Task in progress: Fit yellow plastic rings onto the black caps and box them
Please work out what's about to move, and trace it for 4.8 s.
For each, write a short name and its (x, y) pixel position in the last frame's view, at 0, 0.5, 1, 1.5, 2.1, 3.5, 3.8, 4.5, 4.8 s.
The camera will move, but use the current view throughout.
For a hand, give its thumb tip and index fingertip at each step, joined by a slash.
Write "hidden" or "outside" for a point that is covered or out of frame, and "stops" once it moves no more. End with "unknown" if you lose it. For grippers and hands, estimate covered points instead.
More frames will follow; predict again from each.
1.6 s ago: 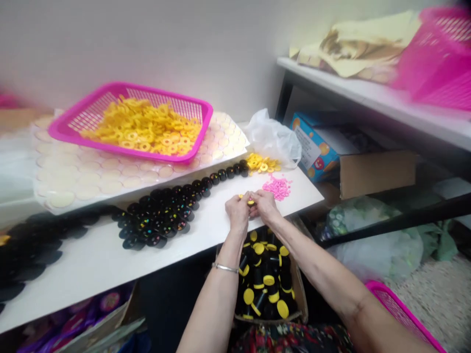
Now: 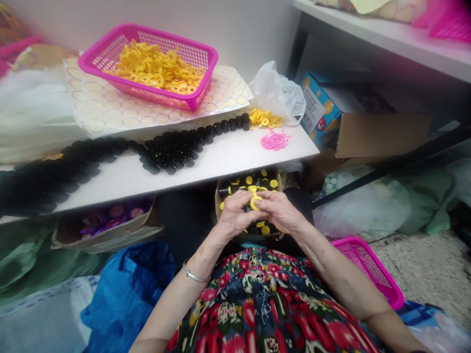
yellow plastic ring: (255, 203) (258, 223) (255, 232) (258, 229) (253, 230) hidden hidden hidden hidden
black cap: (249, 207) (248, 225) (246, 234) (251, 231) (245, 233) hidden hidden hidden hidden
left hand: (267, 213)/(263, 205) (267, 241)/(266, 221) (263, 248)/(266, 226) (265, 242)/(267, 227) (259, 245)/(259, 223) unknown
right hand: (255, 203)/(251, 199) (259, 195)/(252, 209) (262, 213)/(250, 217) (260, 245)/(246, 225) (250, 237)/(242, 219) (279, 178)/(281, 175) (294, 146)/(288, 144) (284, 129)/(281, 129) (267, 121)/(264, 121)

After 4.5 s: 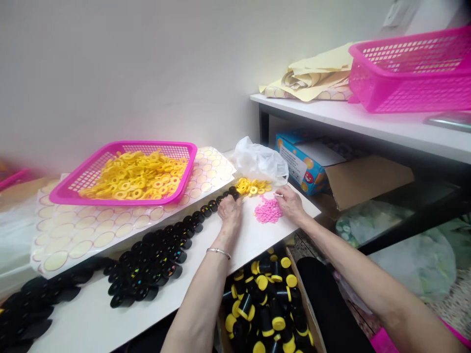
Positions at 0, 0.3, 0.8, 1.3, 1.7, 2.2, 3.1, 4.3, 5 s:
left hand: (239, 199)/(234, 202) (240, 198)/(236, 201) (230, 236)/(228, 229) (231, 237)/(230, 229) (235, 236)/(233, 232) (235, 236)/(233, 234) (232, 236)/(230, 229) (234, 237)/(233, 235) (233, 237)/(233, 237)
right hand: (279, 197)/(275, 196) (260, 193)/(257, 192) (254, 193)/(253, 190) (255, 195)/(254, 191) (233, 229)/(231, 224) (230, 235)/(228, 232) (283, 206)/(281, 207) (234, 226)/(234, 229) (229, 231)/(230, 237)

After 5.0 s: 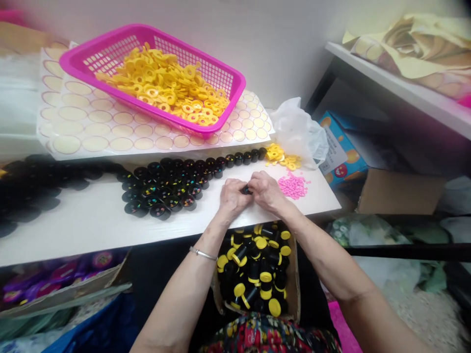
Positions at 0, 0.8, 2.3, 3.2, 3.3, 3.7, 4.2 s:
black cap: (246, 189) (248, 190) (249, 193) (247, 198) (249, 202) (259, 241) (266, 285)
yellow plastic ring: hidden hidden (253, 188) (248, 194) (250, 198) (262, 235) (273, 283)
left hand: (251, 195)/(250, 195) (250, 197)/(249, 190) (250, 183)/(246, 190) (249, 184)/(247, 195) (248, 190)/(248, 199) (265, 243)/(264, 227) (293, 301)/(280, 286)
right hand: (251, 187)/(249, 194) (286, 171)/(282, 172) (247, 193)/(248, 191) (247, 184)/(250, 190) (248, 188)/(251, 193) (267, 231)/(263, 228) (282, 287)/(273, 274)

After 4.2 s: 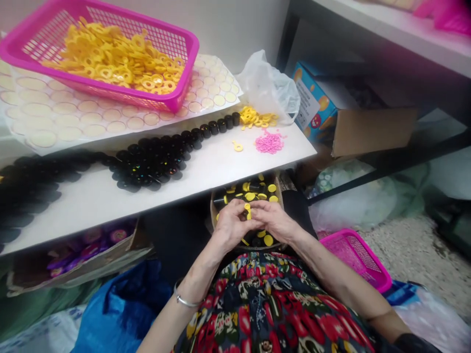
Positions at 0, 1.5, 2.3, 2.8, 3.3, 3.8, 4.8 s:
black cap: (244, 216) (250, 239) (256, 241) hidden hidden hidden hidden
yellow plastic ring: (249, 214) (260, 237) (264, 237) hidden hidden hidden hidden
left hand: (265, 222)/(257, 216) (270, 251)/(268, 233) (267, 255)/(263, 232) unknown
right hand: (252, 211)/(249, 208) (265, 235)/(251, 230) (260, 244)/(256, 226) (231, 239)/(231, 225) (288, 139)/(284, 136) (286, 137)/(283, 139) (282, 147)/(280, 149)

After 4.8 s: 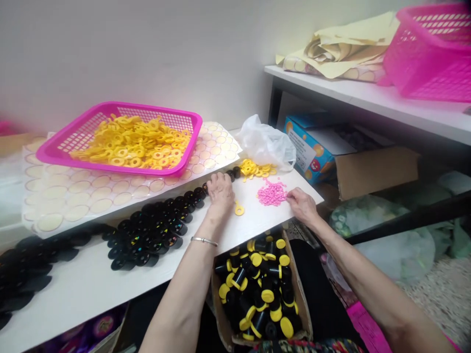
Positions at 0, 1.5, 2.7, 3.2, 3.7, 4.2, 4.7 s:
left hand: (226, 188)/(228, 181) (235, 223)/(234, 216) stops
right hand: (288, 198)/(287, 200) (234, 218)/(231, 222) (232, 218)/(230, 223) (257, 218)/(253, 223) (255, 218)/(254, 222) (251, 222)/(249, 223) (256, 216)/(253, 221)

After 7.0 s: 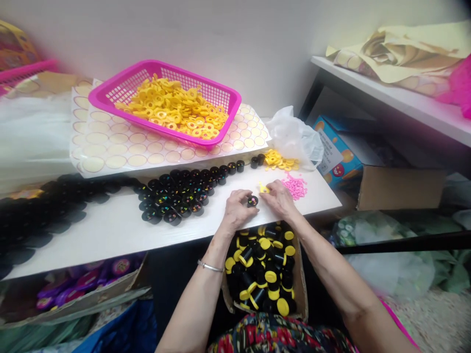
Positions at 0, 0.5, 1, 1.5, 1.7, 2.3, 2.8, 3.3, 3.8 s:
yellow plastic ring: (264, 189) (253, 199) (253, 202) (252, 201) (251, 203) (275, 262) (283, 298) (288, 309) hidden
black cap: (252, 201) (252, 205) (252, 206) (252, 206) (250, 207) (265, 261) (274, 300) (278, 311) (254, 252)
left hand: (255, 210)/(254, 195) (244, 195)/(245, 199) (254, 194)/(252, 201) (252, 193)/(250, 203) (251, 193)/(250, 203) (283, 281)/(280, 251) (291, 317)/(291, 300) (296, 326)/(295, 313) (261, 259)/(258, 245)
right hand: (262, 194)/(265, 193) (252, 205)/(253, 201) (253, 195)/(251, 199) (250, 194)/(253, 201) (250, 194)/(252, 200) (282, 245)/(272, 250) (287, 317)/(271, 294) (291, 335)/(274, 309) (256, 258)/(252, 247)

